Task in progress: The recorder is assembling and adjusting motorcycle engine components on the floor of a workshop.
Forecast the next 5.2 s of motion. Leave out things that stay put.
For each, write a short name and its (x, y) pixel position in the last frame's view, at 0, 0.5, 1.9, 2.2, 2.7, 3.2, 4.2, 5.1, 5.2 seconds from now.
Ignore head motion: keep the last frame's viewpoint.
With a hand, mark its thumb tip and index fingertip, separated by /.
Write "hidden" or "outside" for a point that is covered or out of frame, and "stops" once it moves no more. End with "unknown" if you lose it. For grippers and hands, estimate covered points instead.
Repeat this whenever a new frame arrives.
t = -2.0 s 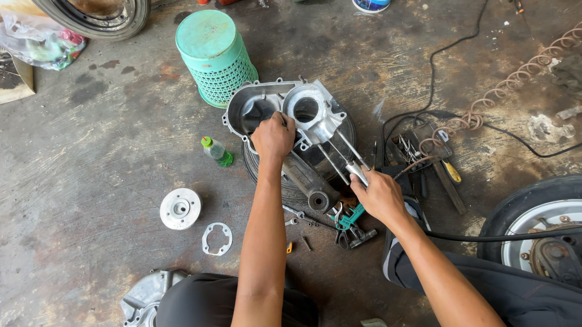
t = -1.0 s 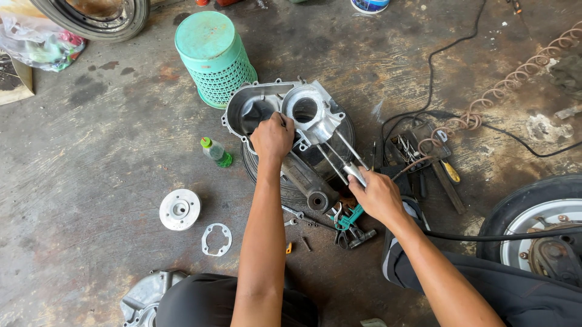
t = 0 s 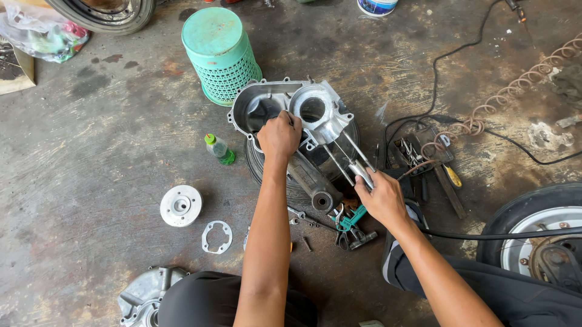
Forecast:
silver rotary grinder handpiece with black flexible shaft: (362, 174) (369, 168) (378, 161) stops
right hand: (356, 179)/(362, 174) (366, 174)/(373, 165) (374, 169)/(381, 157) stops

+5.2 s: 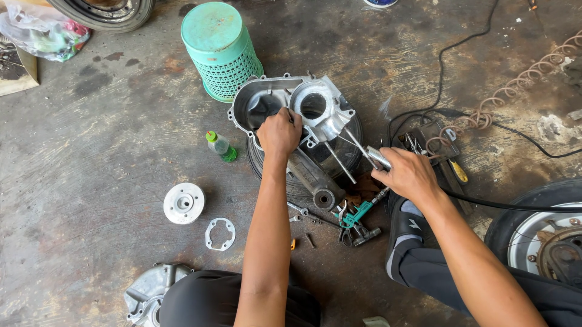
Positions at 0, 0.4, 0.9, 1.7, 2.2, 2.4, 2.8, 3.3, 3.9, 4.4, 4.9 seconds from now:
silver rotary grinder handpiece with black flexible shaft: (379, 159) (378, 159) (375, 161) (375, 163) (371, 165) (371, 165) (373, 164) (374, 165) (371, 167) stops

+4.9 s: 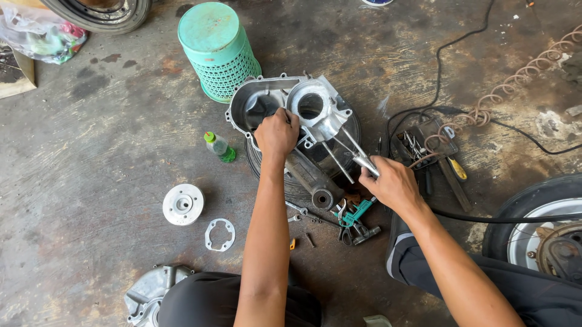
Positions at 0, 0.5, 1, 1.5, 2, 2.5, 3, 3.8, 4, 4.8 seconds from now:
right hand: (365, 171)/(372, 162) (364, 171)/(369, 164) (364, 168)/(371, 161) (363, 169)/(370, 163) (362, 173)/(368, 167) (361, 171)/(368, 165) (359, 176)/(360, 174) (360, 173)/(365, 171) stops

